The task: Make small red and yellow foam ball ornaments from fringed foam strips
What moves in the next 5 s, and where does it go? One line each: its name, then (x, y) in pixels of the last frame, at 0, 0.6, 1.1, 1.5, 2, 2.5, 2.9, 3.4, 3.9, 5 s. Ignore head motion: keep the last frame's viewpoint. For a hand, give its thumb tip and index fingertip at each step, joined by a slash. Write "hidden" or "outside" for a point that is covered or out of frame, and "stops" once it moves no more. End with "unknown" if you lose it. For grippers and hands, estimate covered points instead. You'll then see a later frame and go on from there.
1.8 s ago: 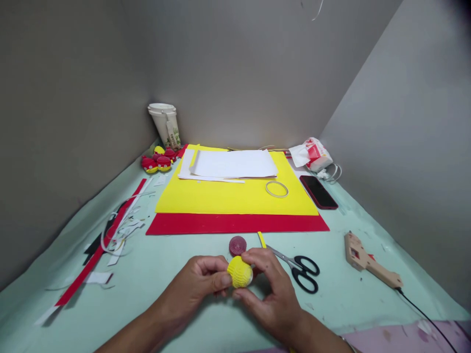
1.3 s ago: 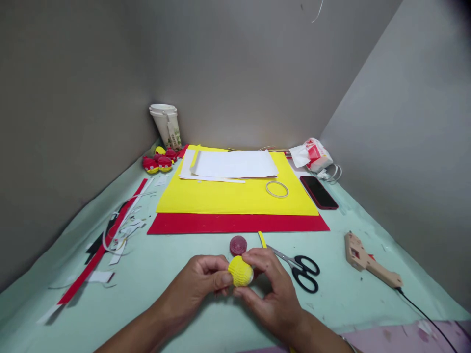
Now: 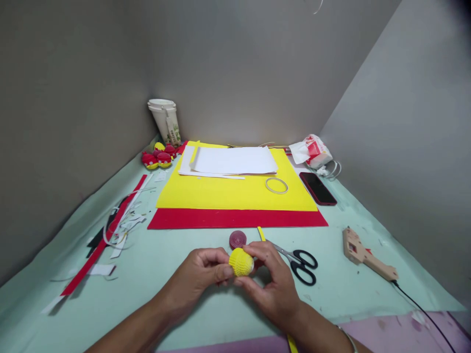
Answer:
yellow coiled dome: (241, 262) (241, 262) (241, 262) (241, 262) (241, 263) (241, 263) (241, 263) (239, 260) (239, 259) (246, 231)
left hand: (236, 270)/(233, 278) (236, 269)/(233, 277) (238, 272)/(236, 275) (238, 271)/(233, 279) (238, 272)/(234, 278) (237, 271)/(232, 278) (237, 270)/(233, 278) (234, 267)/(232, 271) (235, 268)/(232, 275) (243, 247)/(239, 237)
right hand: (239, 277)/(244, 252) (239, 280)/(244, 253) (239, 279)/(245, 252) (239, 278)/(244, 253) (239, 278)/(244, 253) (239, 279)/(244, 253) (239, 278)/(244, 252) (242, 277)/(242, 249) (239, 278)/(242, 245) (246, 241)/(247, 223)

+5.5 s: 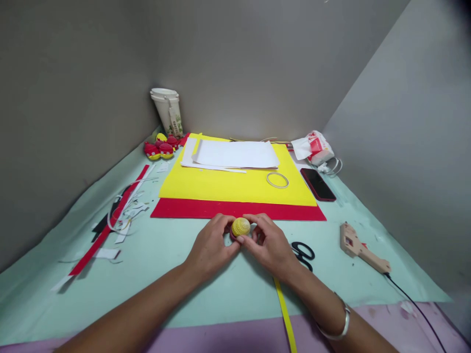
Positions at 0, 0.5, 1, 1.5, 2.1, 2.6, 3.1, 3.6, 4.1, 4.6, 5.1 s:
yellow coiled dome: (241, 227) (240, 227) (238, 226) (235, 222) (228, 211) (237, 226) stops
red coiled dome: (235, 234) (235, 235) (234, 235) (233, 232) (234, 221) (234, 229) (233, 236) stops
left hand: (240, 238)/(239, 227) (239, 238)/(239, 227) (242, 236)/(239, 225) (242, 234)/(238, 220) (234, 222)/(237, 212) (240, 237)/(239, 222) (240, 237)/(239, 224) (240, 239)/(235, 218) (239, 242)/(233, 214) (237, 244)/(230, 214) (235, 239)/(233, 215)
right hand: (242, 237)/(241, 218) (241, 238)/(241, 219) (245, 235)/(241, 220) (251, 227)/(246, 216) (246, 235)/(244, 218) (241, 240)/(242, 215) (241, 242)/(240, 218) (242, 242)/(239, 219) (250, 237)/(244, 218) (248, 237)/(243, 215) (240, 239)/(232, 208)

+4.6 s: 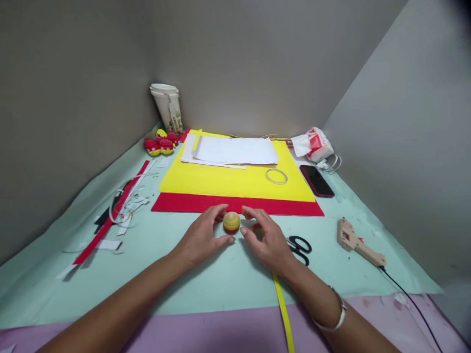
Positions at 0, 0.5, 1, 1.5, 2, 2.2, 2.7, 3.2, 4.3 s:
yellow coiled dome: (231, 221) (232, 221) (235, 219) (237, 216) (244, 214) (239, 221) stops
red coiled dome: (231, 231) (229, 231) (229, 228) (229, 226) (223, 212) (215, 205) (225, 211) (236, 230) (238, 230)
left hand: (235, 237)/(229, 208) (233, 232)/(231, 209) (233, 232)/(230, 209) (234, 232)/(230, 211) (228, 219)/(220, 202) (218, 206)/(214, 197) (226, 221)/(218, 200) (235, 238)/(240, 219) (226, 236)/(236, 225)
right hand: (245, 230)/(240, 209) (237, 232)/(230, 202) (237, 229)/(236, 202) (234, 225)/(240, 201) (242, 222)/(248, 201) (240, 228)/(242, 207) (246, 223)/(244, 212) (242, 226)/(239, 221) (246, 238)/(242, 226)

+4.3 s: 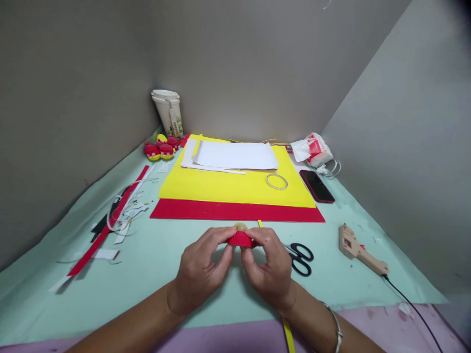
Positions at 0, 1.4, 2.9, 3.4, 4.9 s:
left hand: (228, 245)/(239, 234) (238, 238)/(244, 234) (228, 241)/(239, 237) (231, 229)/(230, 224) (225, 236)/(236, 232)
right hand: (248, 247)/(245, 235) (236, 255)/(234, 227) (239, 251)/(231, 236) (238, 251)/(235, 224) (241, 240)/(231, 231)

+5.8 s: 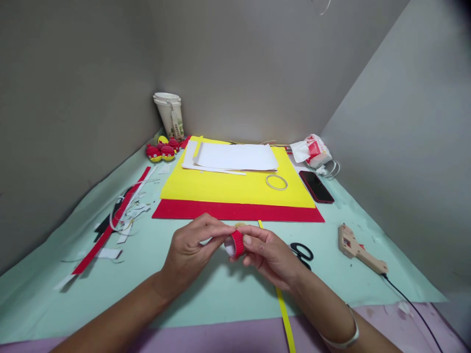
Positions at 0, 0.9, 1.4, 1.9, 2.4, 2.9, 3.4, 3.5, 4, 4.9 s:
red coiled dome: (235, 245) (234, 244) (235, 247) (238, 252) (242, 253) (239, 251) (238, 255) (238, 254) (242, 252) (219, 214)
left hand: (227, 235)/(239, 231) (228, 235)/(239, 232) (229, 237)/(242, 232) (235, 243)/(245, 239) (241, 245)/(248, 238) (238, 243)/(244, 242) (238, 244)/(244, 242) (237, 244)/(245, 242) (242, 247)/(246, 234) (227, 224)/(222, 209)
right hand: (242, 238)/(230, 234) (241, 236)/(231, 232) (242, 233)/(232, 237) (245, 240)/(235, 243) (250, 241)/(237, 246) (249, 242)/(236, 244) (246, 246)/(235, 247) (246, 247)/(235, 247) (250, 245)/(238, 243) (254, 234)/(251, 233)

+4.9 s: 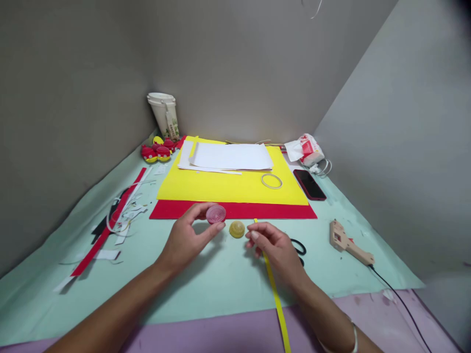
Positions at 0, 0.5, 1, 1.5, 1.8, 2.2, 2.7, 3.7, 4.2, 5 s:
red coiled dome: (216, 214) (219, 220) (228, 234) (228, 238) (228, 237) (227, 237) (226, 235) (229, 238) stops
left hand: (224, 223)/(218, 209) (225, 228)/(222, 215) (238, 242)/(234, 226) (237, 242)/(235, 228) (238, 241)/(234, 226) (238, 241)/(235, 226) (235, 239)/(232, 220) (236, 243)/(236, 221) (222, 237)/(229, 217) (220, 237)/(230, 218)
right hand: (250, 232)/(247, 231) (237, 237)/(236, 215) (238, 239)/(237, 212) (237, 242)/(234, 217) (236, 242)/(233, 216) (238, 239)/(233, 214) (240, 241)/(237, 212) (236, 241)/(235, 214) (235, 241)/(236, 214) (234, 244)/(234, 217)

